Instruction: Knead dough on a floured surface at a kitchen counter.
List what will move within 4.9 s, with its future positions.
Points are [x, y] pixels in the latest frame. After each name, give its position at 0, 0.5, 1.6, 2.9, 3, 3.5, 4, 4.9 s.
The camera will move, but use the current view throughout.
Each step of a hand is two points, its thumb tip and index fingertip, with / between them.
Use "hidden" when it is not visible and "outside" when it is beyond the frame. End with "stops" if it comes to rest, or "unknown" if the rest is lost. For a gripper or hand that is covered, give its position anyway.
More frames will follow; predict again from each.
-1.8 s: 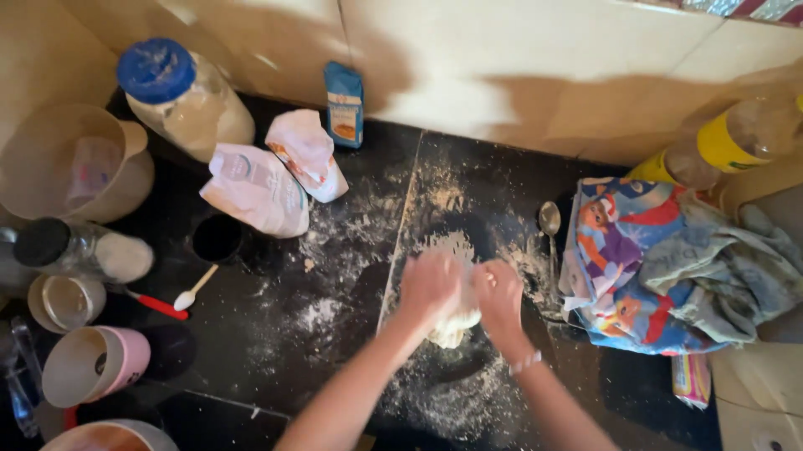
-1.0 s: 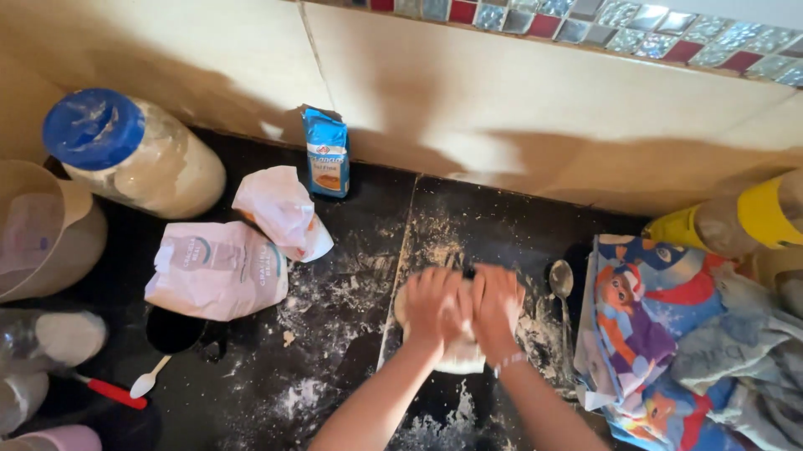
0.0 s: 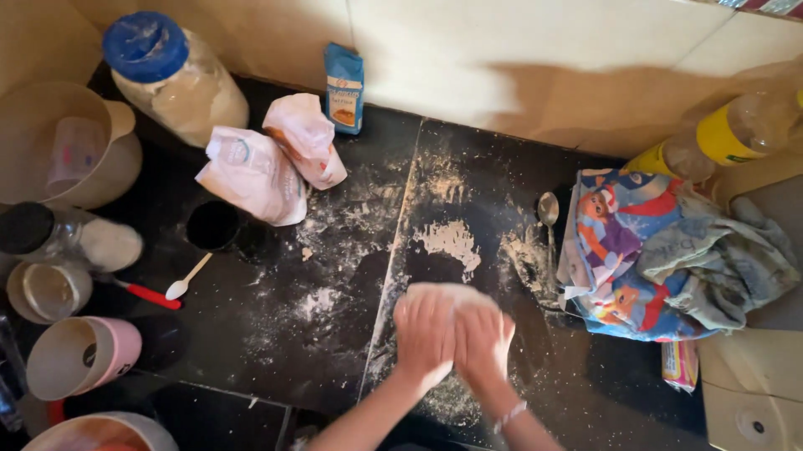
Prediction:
lump of dough: [452, 311] [463, 233] [441, 345] [461, 254] [465, 252] [454, 312] [442, 337] [441, 392]
large white paper flour bag: [252, 177] [252, 177] [252, 177] [252, 177] [252, 177] [252, 177] [252, 177] [360, 284]
left hand: [460, 317]/[452, 295] [462, 243]/[455, 222] [425, 353]/[417, 363] [457, 218]/[448, 216] [470, 210]/[460, 232] [475, 319]/[462, 311] [328, 225]/[321, 222] [389, 317]/[384, 331]
right hand: [463, 319]/[455, 316] [472, 239]/[469, 235] [471, 360]/[470, 364] [471, 221]/[478, 221] [479, 212]/[471, 220] [480, 291]/[485, 273] [473, 302]/[477, 283] [423, 302]/[404, 299]

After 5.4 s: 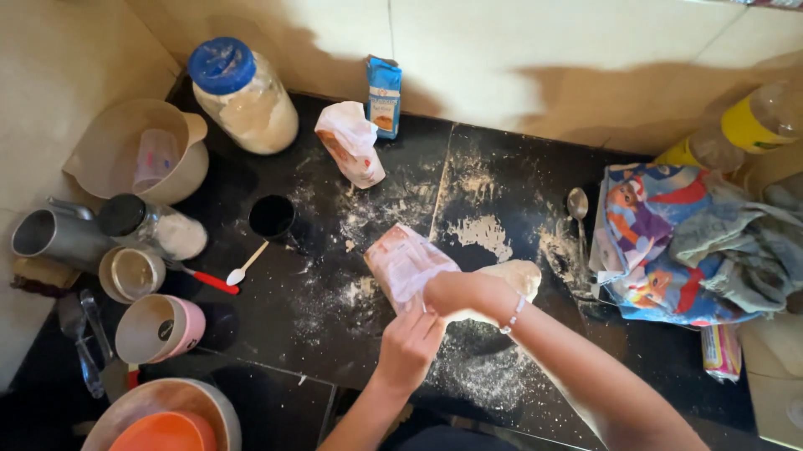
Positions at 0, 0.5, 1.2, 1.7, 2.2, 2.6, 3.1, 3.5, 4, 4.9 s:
lump of dough: [504, 286] [504, 286] [504, 286] [504, 286] [504, 286] [511, 290] [385, 295] [377, 301] [373, 298] [363, 303]
large white paper flour bag: [406, 266] [404, 261] [398, 254] [357, 204] [321, 178] stops
left hand: [439, 310]/[439, 320] [438, 305]/[436, 313] [436, 298]/[433, 298] [326, 204]/[330, 215] [485, 262]/[485, 240] [512, 291]/[515, 279] [372, 300]/[344, 289] [364, 301]/[338, 293] [348, 307]/[335, 302] [340, 314]/[336, 293]
right hand: [438, 308]/[449, 314] [415, 288]/[403, 286] [384, 269]/[380, 261] [434, 194]/[427, 193] [540, 232]/[537, 227] [549, 251]/[553, 244] [483, 236]/[484, 234] [490, 283]/[492, 279] [455, 257]/[470, 257] [402, 299]/[400, 282]

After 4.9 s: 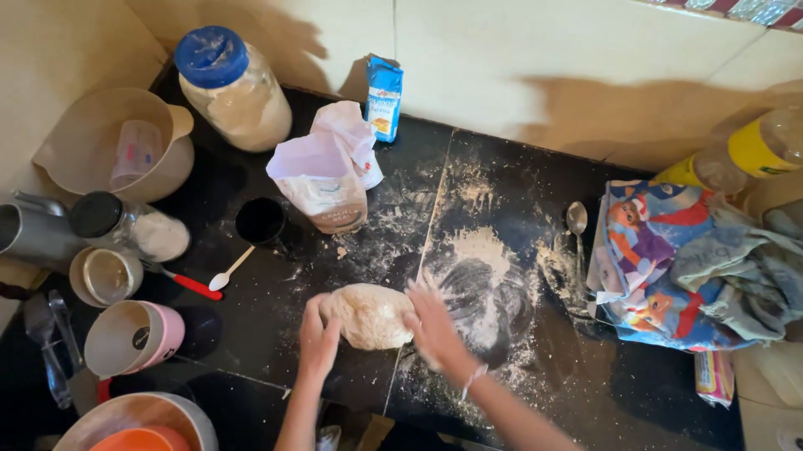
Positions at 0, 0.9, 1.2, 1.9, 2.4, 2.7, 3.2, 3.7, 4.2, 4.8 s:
lump of dough: [370, 316] [490, 309] [488, 310] [504, 268] [494, 310] [496, 270] [496, 257] [486, 290] [493, 246] [479, 315]
left hand: [337, 322]/[332, 299] [486, 271]/[481, 273] [479, 295]/[477, 283] [497, 220]/[483, 244] [482, 315]/[478, 327] [481, 258]/[478, 262] [498, 224]/[485, 241] [487, 291]/[475, 301] [494, 216]/[485, 219] [484, 322]/[475, 330]
right hand: [403, 307]/[401, 289] [503, 275]/[498, 281] [487, 302]/[488, 291] [515, 223]/[508, 241] [505, 321]/[503, 334] [509, 255]/[503, 265] [500, 215]/[494, 235] [492, 300]/[494, 317] [507, 215]/[507, 231] [492, 336]/[490, 330]

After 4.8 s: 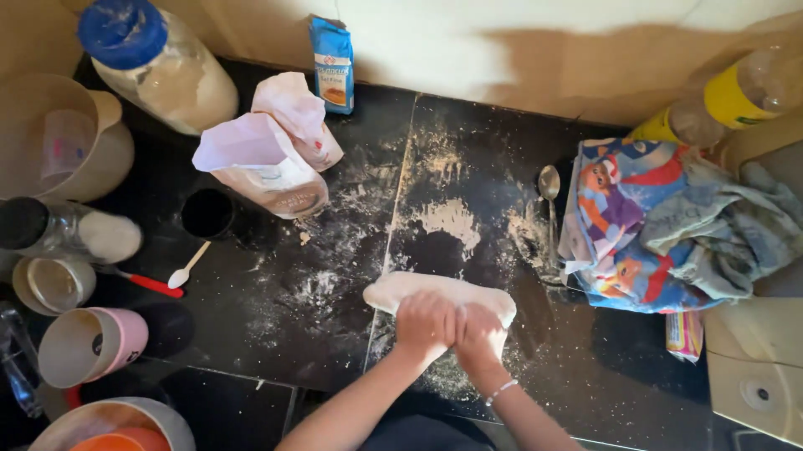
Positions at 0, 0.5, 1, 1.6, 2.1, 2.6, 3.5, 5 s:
lump of dough: [444, 303] [447, 262] [452, 251] [445, 289] [444, 288] [462, 328] [454, 277] [449, 282]
left hand: [453, 307]/[444, 316] [456, 227]/[451, 242] [462, 208]/[460, 226] [445, 259]/[450, 267] [416, 204]/[412, 215] [455, 263]/[448, 254] [463, 196]/[451, 208] [460, 231]/[450, 237]
right hand: [464, 317]/[463, 311] [468, 235]/[463, 254] [475, 209]/[469, 229] [471, 276]/[466, 286] [462, 262]/[469, 282] [459, 267]/[459, 283] [472, 198]/[462, 218] [473, 237]/[471, 251]

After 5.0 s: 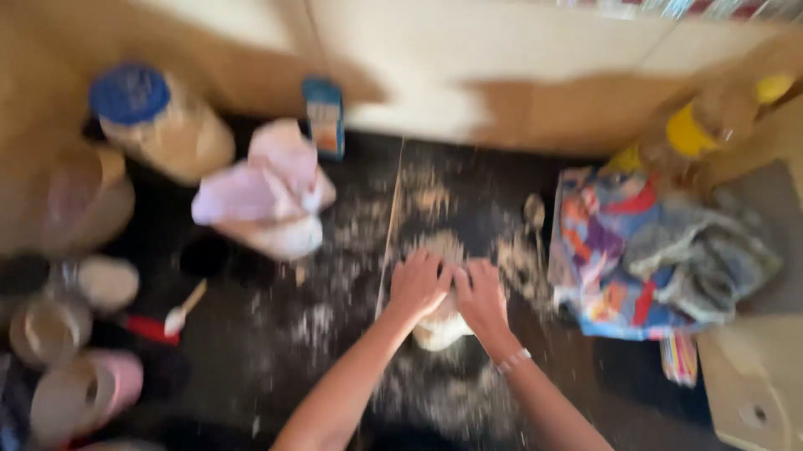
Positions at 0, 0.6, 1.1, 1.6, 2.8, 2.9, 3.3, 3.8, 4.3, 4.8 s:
lump of dough: [443, 318] [451, 319] [449, 285] [443, 352] [441, 370] [439, 357] [444, 316] [445, 327] [439, 346] [438, 301]
left hand: [452, 267]/[443, 272] [444, 295]/[447, 281] [447, 242]/[435, 246] [427, 349]/[426, 362] [437, 397]/[431, 401] [438, 381]/[431, 381] [435, 283]/[432, 294] [448, 314]/[443, 302] [437, 347]/[426, 354] [431, 255]/[429, 251]
right hand: [464, 272]/[463, 286] [462, 299]/[460, 297] [461, 236]/[465, 258] [450, 357]/[455, 375] [449, 395]/[453, 412] [446, 378]/[455, 398] [464, 287]/[462, 298] [452, 307]/[460, 312] [453, 352]/[453, 369] [458, 250]/[455, 259]

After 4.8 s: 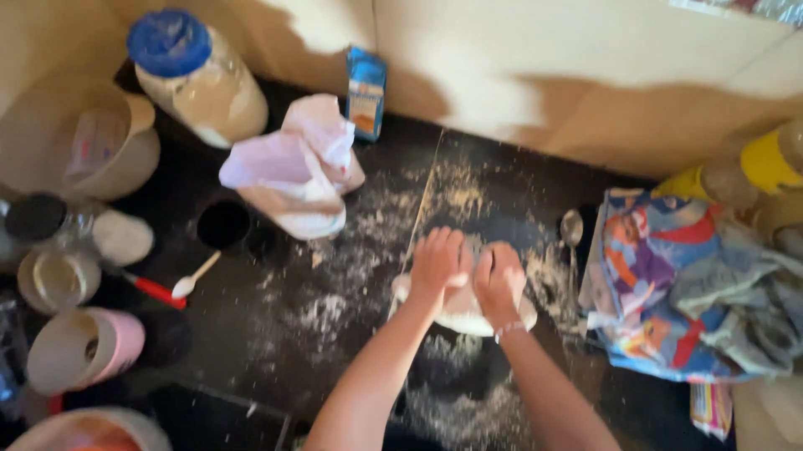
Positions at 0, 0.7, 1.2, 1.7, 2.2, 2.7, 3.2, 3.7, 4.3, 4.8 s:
lump of dough: [462, 306] [459, 355] [471, 300] [460, 372] [471, 305] [464, 335] [461, 333] [465, 322] [461, 382] [433, 385]
left hand: [460, 256]/[458, 251] [460, 371]/[450, 372] [472, 247]/[466, 247] [463, 394]/[452, 394] [473, 260]/[471, 258] [468, 342]/[464, 336] [463, 334]/[451, 334] [465, 299]/[459, 293] [425, 361]/[416, 352] [414, 354]/[416, 351]
right hand: [492, 255]/[486, 265] [469, 370]/[472, 384] [499, 246]/[495, 253] [474, 392]/[471, 407] [502, 253]/[494, 261] [468, 335]/[473, 336] [467, 333]/[473, 347] [478, 291]/[484, 298] [502, 355]/[497, 359] [454, 381]/[462, 403]

